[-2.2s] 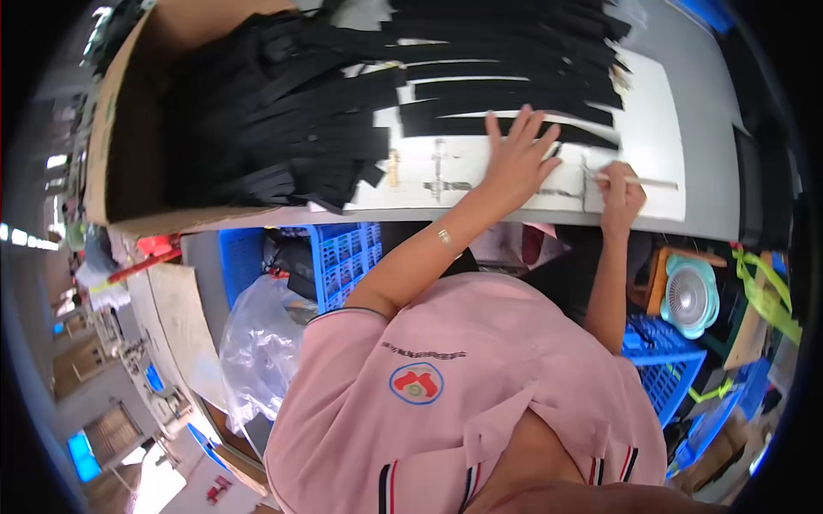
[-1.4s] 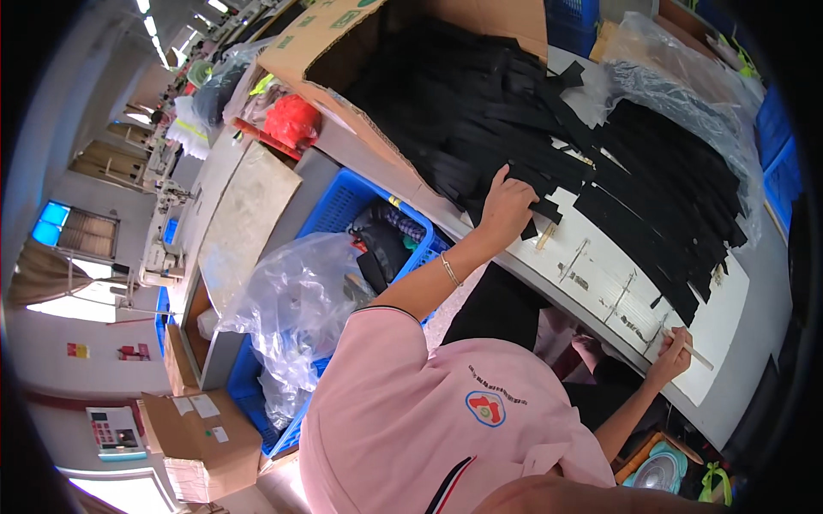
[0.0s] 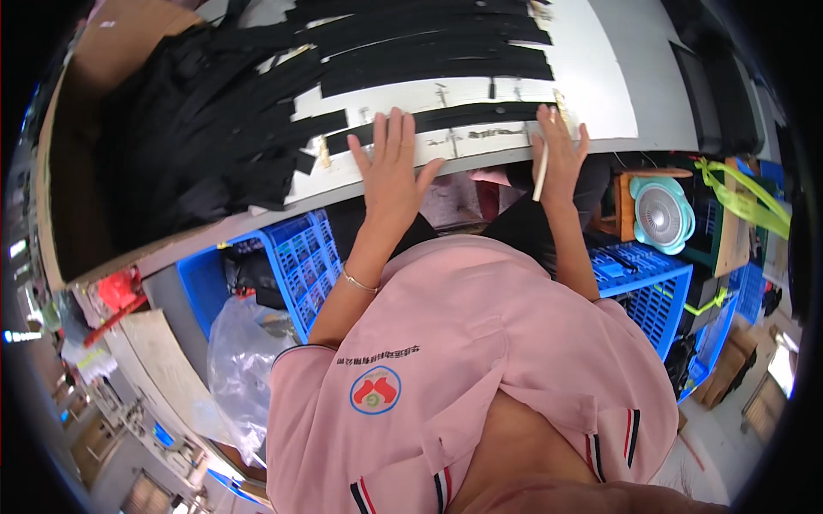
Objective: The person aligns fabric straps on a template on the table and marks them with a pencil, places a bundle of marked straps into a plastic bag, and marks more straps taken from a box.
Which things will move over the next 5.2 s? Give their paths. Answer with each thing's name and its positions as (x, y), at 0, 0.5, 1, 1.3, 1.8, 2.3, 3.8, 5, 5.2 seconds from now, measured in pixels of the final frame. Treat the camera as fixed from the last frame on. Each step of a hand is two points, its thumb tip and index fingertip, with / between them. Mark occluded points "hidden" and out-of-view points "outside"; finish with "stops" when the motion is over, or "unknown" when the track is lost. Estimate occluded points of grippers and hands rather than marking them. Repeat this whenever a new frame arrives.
white pencil: (544, 159) (549, 158) (429, 111) (416, 113) (415, 116) (486, 104) (505, 106) (557, 102) (550, 100)
left hand: (437, 162)/(403, 117) (397, 171)/(353, 139) (402, 168)/(358, 137) (403, 168)/(359, 138) (402, 168)/(360, 138) (401, 169)/(356, 139) (436, 132)/(433, 125) (506, 118)/(506, 110) (503, 118)/(502, 108)
right hand: (536, 135)/(540, 110) (540, 134)/(541, 114) (389, 116)/(381, 115) (381, 120)/(377, 120) (383, 128)/(382, 135) (447, 102)/(437, 108) (470, 111)/(467, 122) (529, 99)/(524, 109) (523, 98)/(519, 107)

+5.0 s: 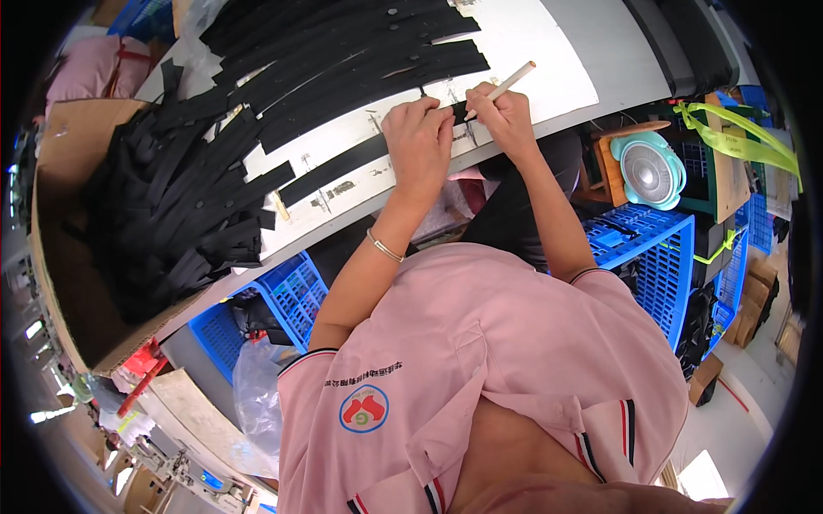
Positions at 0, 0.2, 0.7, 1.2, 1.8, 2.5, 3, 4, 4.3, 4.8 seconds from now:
white pencil: (500, 90) (493, 90) (532, 91) (525, 87) (505, 102) (517, 147) (511, 141) (361, 148) (361, 154) (431, 115)
black fabric strap: (388, 143) (388, 143) (374, 104) (369, 74) stops
black fabric strap: hidden hidden hidden hidden (298, 173) (387, 143) stops
left hand: (450, 122)/(448, 114) (448, 123)/(443, 113) (429, 114)/(412, 82) (291, 159)/(281, 134) (363, 137)/(353, 130) (388, 184)/(360, 155) (348, 197)/(316, 175) stops
right hand: (469, 95)/(468, 106) (463, 96)/(463, 106) (499, 83)/(487, 93) (492, 82)/(481, 90) (470, 90)/(462, 85) (504, 124)/(501, 101) (500, 115)/(493, 95) (329, 164)/(330, 163) (332, 173)/(335, 174) (395, 119)/(395, 125)

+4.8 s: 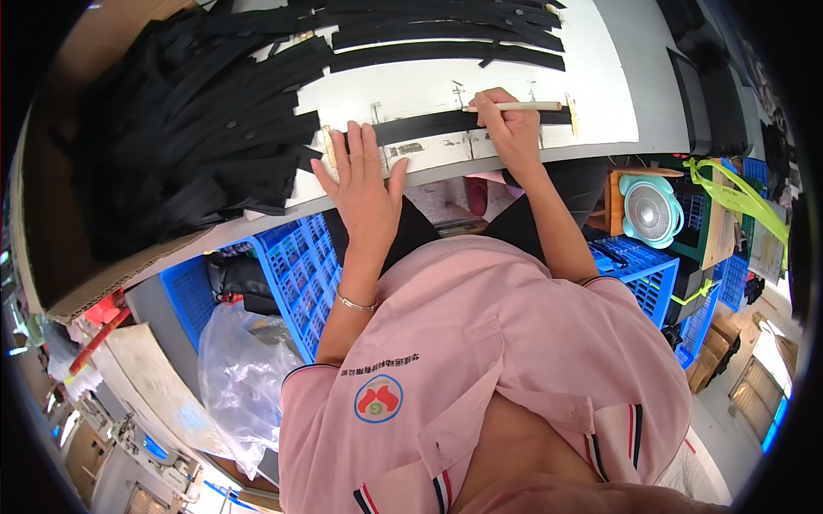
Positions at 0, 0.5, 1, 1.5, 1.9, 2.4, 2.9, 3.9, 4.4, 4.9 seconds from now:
white pencil: (512, 107) (506, 109) (507, 110) (572, 108) (573, 106) (569, 108) (583, 114) (570, 100) (569, 100) (532, 152)
black fabric strap: (451, 122) (451, 122) (451, 122) (451, 122) (451, 122) (451, 122) (455, 121) (449, 57) stops
black fabric strap: hidden hidden hidden hidden hidden hidden hidden (236, 84) (328, 117) (434, 122)
left hand: (403, 162)/(366, 128) (442, 154)/(410, 114) (465, 159)/(454, 122) (460, 157)/(449, 121) (517, 134)/(514, 117) (518, 123)/(520, 114) (515, 143)/(513, 116) (278, 72)/(271, 59) (413, 83)/(411, 76) (484, 121)/(482, 99)
right hand: (478, 98)/(472, 104) (471, 101)/(471, 107) (473, 107)/(471, 116) (542, 97)/(528, 105) (546, 94)/(536, 103) (544, 99)/(536, 108) (558, 103)/(546, 114) (545, 88)/(532, 98) (553, 84)/(542, 78) (516, 141)/(525, 121)

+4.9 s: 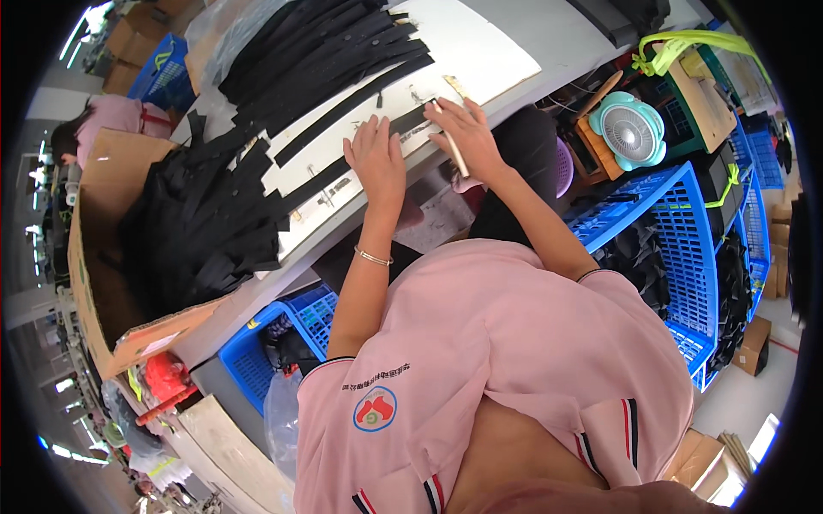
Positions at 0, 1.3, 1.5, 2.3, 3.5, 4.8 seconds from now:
white pencil: (450, 139) (356, 140) (352, 150) (350, 157) (399, 116) (453, 82)
left hand: (396, 137)/(386, 122) (347, 199)/(319, 184) (346, 198)/(319, 184) (346, 197)/(320, 184) (375, 156)/(368, 148) (424, 119)/(420, 112)
right hand: (432, 138)/(428, 117) (330, 158)/(326, 163) (329, 166)/(329, 171) (329, 178)/(331, 180) (374, 127)/(377, 132) (429, 89)/(427, 99)

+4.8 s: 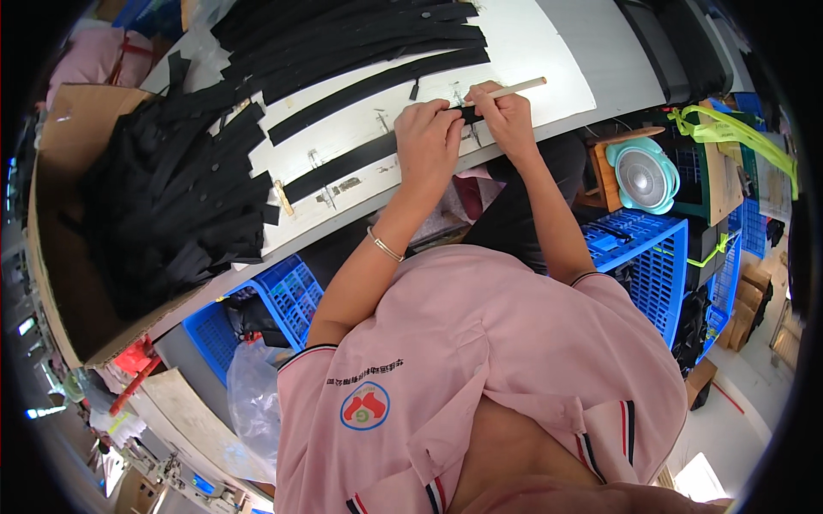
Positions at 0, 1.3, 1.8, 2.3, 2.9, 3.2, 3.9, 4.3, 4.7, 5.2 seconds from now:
white pencil: (503, 91) (527, 95) (526, 92) (503, 104) (510, 148) (517, 148) (384, 135) (363, 141) (363, 143) (402, 127)
black fabric strap: (388, 144) (368, 81) (375, 90) stops
black fabric strap: hidden hidden hidden (309, 166) (390, 135) (391, 136) (387, 142) stops
left hand: (459, 125)/(457, 115) (432, 87)/(419, 59) (266, 198)/(262, 172) (400, 145)/(387, 124) (401, 174)/(368, 141) (360, 192)/(321, 168) (354, 197)/(314, 176) unknown
right hand: (473, 90)/(466, 100) (496, 89)/(485, 101) (493, 88)/(482, 97) (474, 95)/(465, 86) (498, 128)/(497, 103) (506, 126)/(505, 103) (347, 146)/(339, 144) (333, 153)/(330, 153) (337, 160)/(335, 166) (366, 140)/(363, 152)

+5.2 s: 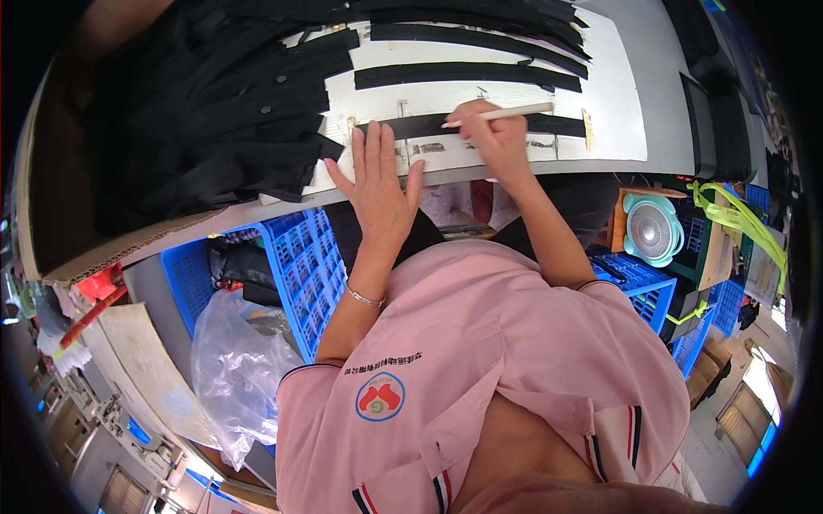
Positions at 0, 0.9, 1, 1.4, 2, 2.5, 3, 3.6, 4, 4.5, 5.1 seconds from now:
white pencil: (499, 114) (526, 113) (523, 113) (530, 117) (589, 119) (585, 121) (574, 116) (599, 128) (598, 125) (597, 124) (566, 172)
black fabric strap: (468, 71) (468, 71) (468, 71) (468, 71) (468, 71) (468, 71) (468, 71) (465, 45) (468, 57) stops
black fabric strap: (471, 123) (471, 123) (471, 123) (471, 123) (471, 123) (471, 123) (471, 123) (464, 49) (469, 62) stops
black fabric strap: hidden hidden hidden hidden hidden hidden hidden hidden hidden (339, 118) (462, 112)
left hand: (419, 165)/(386, 130) (476, 164)/(464, 129) (475, 163)/(464, 129) (474, 163)/(464, 128) (526, 145)/(528, 125) (537, 133)/(539, 125) (534, 133)/(538, 123) (503, 68)/(521, 49) (349, 134)/(358, 102) (454, 112)/(455, 107) (488, 125)/(494, 107)
right hand: (460, 112)/(449, 122) (498, 105)/(490, 114) (493, 110)/(487, 119) (505, 114)/(497, 125) (564, 107)/(551, 113) (561, 109)/(549, 116) (556, 114)/(548, 122) (577, 111)/(562, 120) (577, 109)/(563, 112) (577, 107)/(562, 104) (551, 152)/(566, 126)

